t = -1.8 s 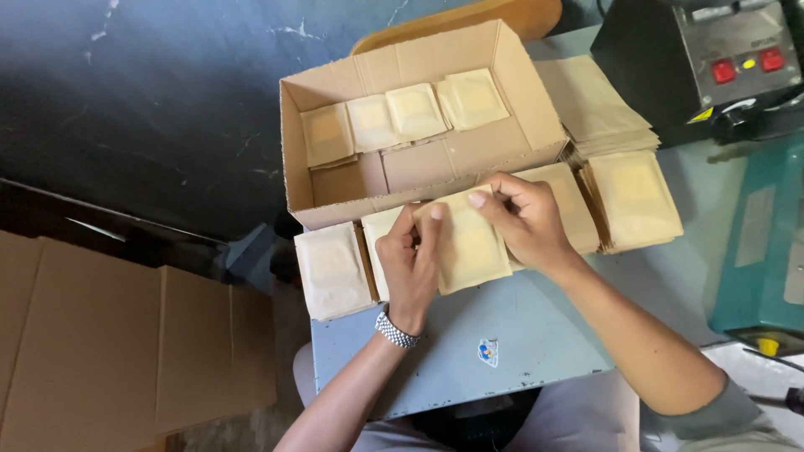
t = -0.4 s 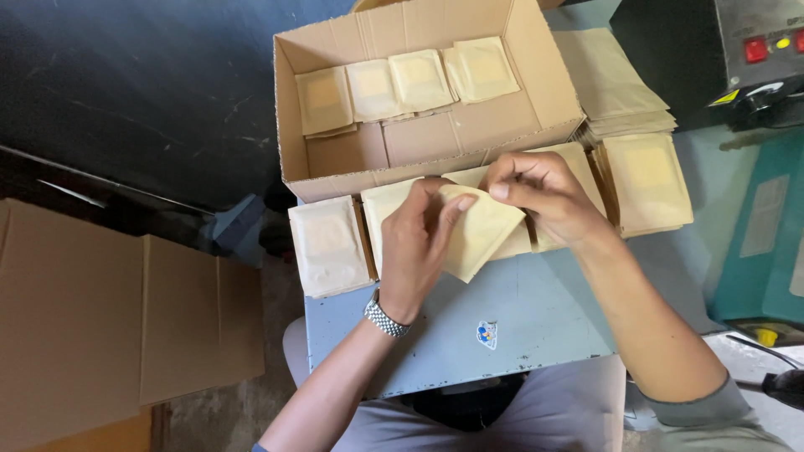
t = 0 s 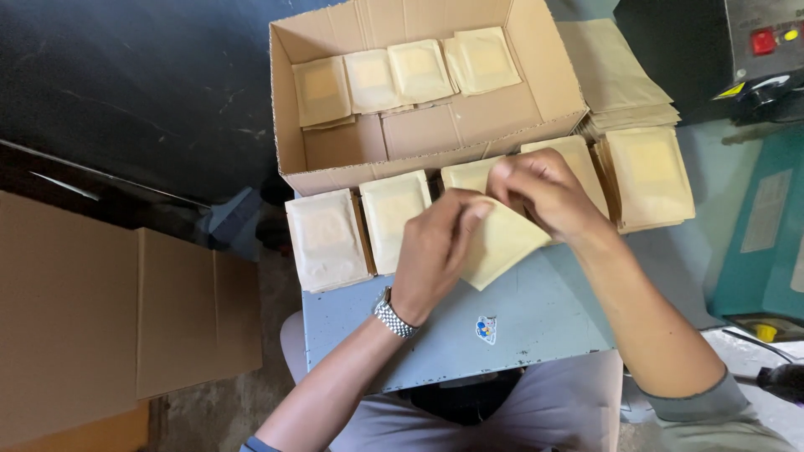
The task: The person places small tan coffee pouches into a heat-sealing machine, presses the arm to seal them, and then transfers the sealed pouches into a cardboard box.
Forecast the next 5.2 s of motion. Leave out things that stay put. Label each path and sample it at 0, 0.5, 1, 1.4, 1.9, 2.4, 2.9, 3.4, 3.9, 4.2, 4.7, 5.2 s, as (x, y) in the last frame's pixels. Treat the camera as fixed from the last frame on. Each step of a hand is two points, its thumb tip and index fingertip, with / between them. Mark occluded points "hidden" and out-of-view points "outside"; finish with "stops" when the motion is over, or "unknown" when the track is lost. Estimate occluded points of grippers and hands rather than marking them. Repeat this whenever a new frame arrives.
tan coffee pouch: (500, 241) (458, 224) (493, 223) (460, 213) (449, 198) (496, 134) (487, 210) (485, 157) (704, 95) (669, 132) (544, 188) (487, 205)
left hand: (487, 206)/(487, 206) (414, 176)/(433, 186) (448, 189)/(470, 190) (424, 182)/(434, 199) (397, 180)/(411, 182) (442, 176)/(445, 175) (439, 183)/(429, 147) (457, 183)/(422, 138) (461, 195)/(466, 176) (466, 204)/(471, 182) (444, 196)/(458, 170) (435, 198)/(452, 170)
right hand: (495, 171)/(504, 207) (491, 190)/(475, 146) (492, 194)/(500, 182) (488, 180)/(497, 180) (463, 203)/(477, 214) (471, 190)/(478, 165) (481, 171)/(486, 169) (508, 150)/(514, 124) (791, 69)/outside (711, 117)/(726, 107) (560, 173)/(559, 153) (510, 191)/(503, 174)

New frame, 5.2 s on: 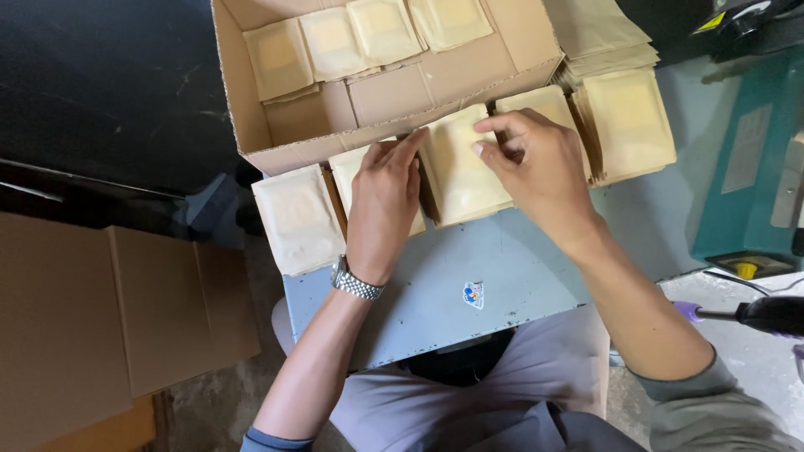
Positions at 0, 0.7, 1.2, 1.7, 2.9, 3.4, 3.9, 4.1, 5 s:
tan coffee pouch: (384, 30) (384, 30) (384, 30) (372, 24) (445, 124) (426, 123) (517, 173) (562, 174) (776, 149)
left hand: (409, 162)/(425, 130) (427, 156)/(427, 134) (381, 146)/(369, 117) (380, 148)/(365, 116) (387, 140)/(386, 128) (380, 143)/(376, 129) (485, 168)/(483, 154) (541, 162)/(538, 152) (784, 118)/(764, 120)
right hand: (488, 148)/(479, 129) (486, 104)/(485, 90) (398, 69)/(373, 35) (391, 50)/(387, 56) (493, 83)/(491, 109) (497, 121)/(497, 153) (583, 205)/(585, 234) (677, 223)/(666, 259) outside

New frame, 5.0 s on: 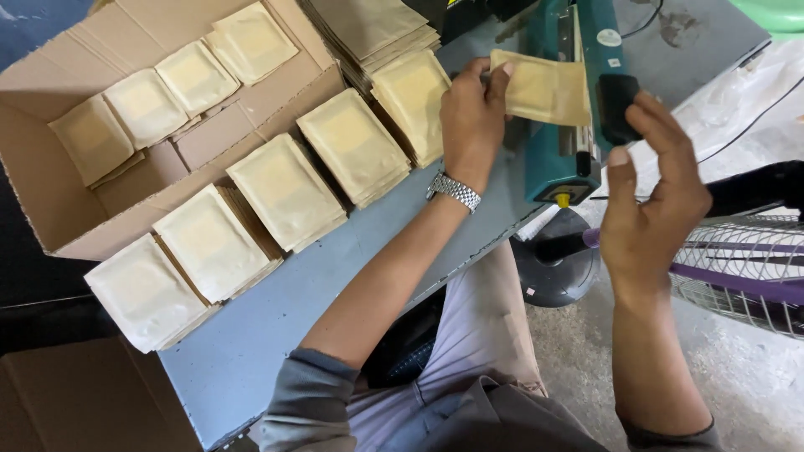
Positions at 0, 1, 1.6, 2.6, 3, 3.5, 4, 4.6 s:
tan coffee pouch: (540, 89) (542, 78) (535, 72) (532, 77) (532, 80) (540, 92) (524, 90) (541, 83)
teal heat sealer arm with black handle: (609, 53) (606, 64) (601, 58) (598, 59) (599, 61) (614, 44) (636, 22) (621, 55)
left hand: (506, 68)/(504, 72) (507, 99)/(505, 67) (510, 115)/(510, 80) (506, 128)/(506, 81) (501, 131)/(509, 83) (508, 112)/(520, 89) (502, 63)/(497, 80) (528, 56)/(506, 64)
right hand: (622, 147)/(633, 111) (620, 169)/(612, 140) (617, 167)/(608, 138) (613, 177)/(607, 140) (611, 177)/(607, 141) (630, 144)/(627, 122) (667, 103)/(661, 85) (625, 148)/(616, 140)

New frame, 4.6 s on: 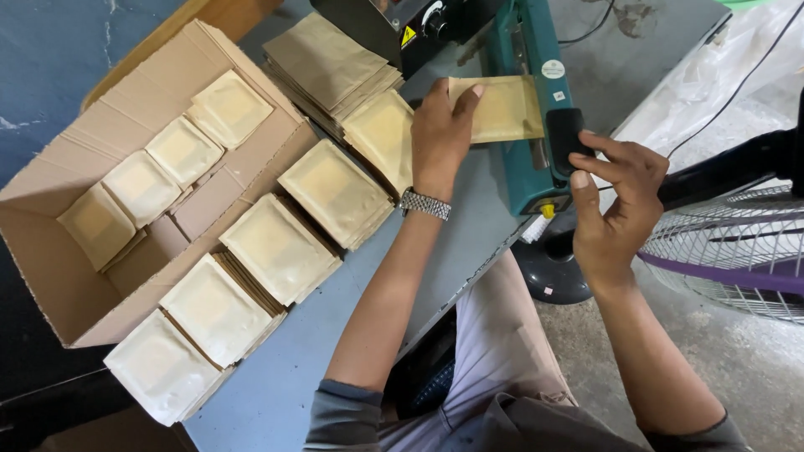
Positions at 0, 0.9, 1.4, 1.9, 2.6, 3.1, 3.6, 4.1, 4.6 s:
tan coffee pouch: (496, 109) (490, 111) (487, 114) (485, 115) (477, 122) (346, 161) (256, 221) (230, 281) (235, 292)
teal heat sealer arm with black handle: (555, 83) (546, 85) (540, 87) (538, 89) (527, 101) (482, 100) (482, 100) hidden hidden
left hand: (478, 86)/(462, 95) (472, 142)/(468, 114) (472, 148)/(467, 117) (471, 149)/(466, 118) (458, 154)/(459, 122) (353, 215)/(290, 181) (231, 280)/(218, 261) (156, 287)/(193, 288) (173, 291)/(197, 291)
right hand: (578, 168)/(571, 159) (575, 173)/(570, 167) (572, 176)/(567, 170) (569, 177)/(565, 170) (573, 195)/(568, 168) (485, 215)/(504, 182) (226, 175)/(230, 176) (226, 222)/(247, 242) (219, 245)/(244, 248)

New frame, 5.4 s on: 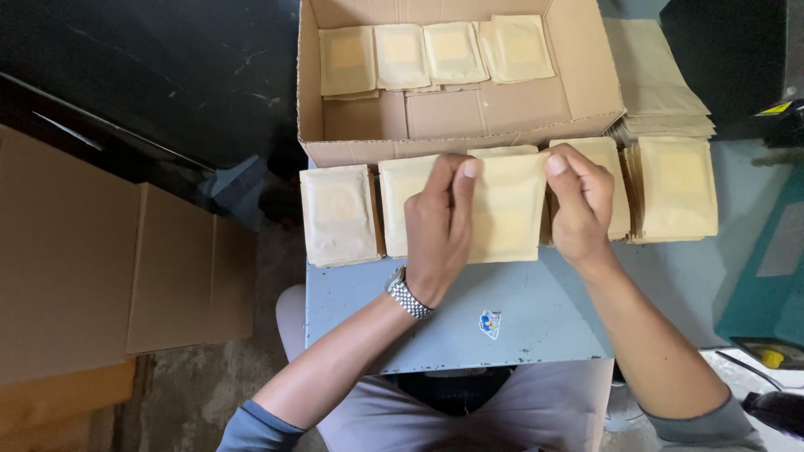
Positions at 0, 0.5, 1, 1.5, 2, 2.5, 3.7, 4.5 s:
tan coffee pouch: (505, 208) (523, 158) (530, 199) (513, 183) (542, 150) (523, 131) (513, 179) (317, 238)
left hand: (462, 169)/(475, 179) (473, 170)/(484, 173) (451, 164)/(473, 138) (477, 166)/(460, 129) (527, 196)/(514, 171) (504, 186)/(488, 145) (480, 175)/(473, 187) (293, 223)/(283, 217)
right hand: (555, 155)/(542, 187) (538, 155)/(535, 179) (526, 166)/(537, 158) (534, 180)/(532, 145) (556, 146)/(592, 89) (525, 178)/(537, 137) (515, 182)/(549, 105) (360, 214)/(346, 201)

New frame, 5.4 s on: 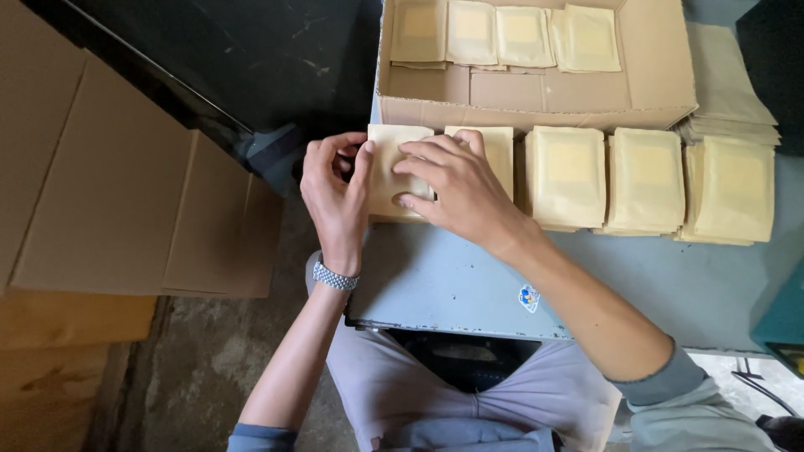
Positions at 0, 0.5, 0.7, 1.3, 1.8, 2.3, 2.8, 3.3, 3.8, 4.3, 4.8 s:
tan coffee pouch: (400, 171) (423, 176) stops
tan coffee pouch: (471, 33) (471, 33) (471, 33) (467, 26) outside (530, 108) (636, 221) (762, 282) outside outside outside
left hand: (369, 141)/(364, 137) (415, 112)/(430, 98) (415, 108)/(428, 96) (418, 109)/(421, 89) (428, 109)/(423, 90) (496, 103)/(498, 101) (657, 197)/(614, 210) outside/(759, 262) outside outside outside
right hand: (402, 196)/(398, 171) (495, 68)/(488, 65) (498, 37)/(482, 32) (481, 50)/(473, 51) outside (605, 73)/(612, 65) (734, 206)/(708, 229) outside outside outside outside

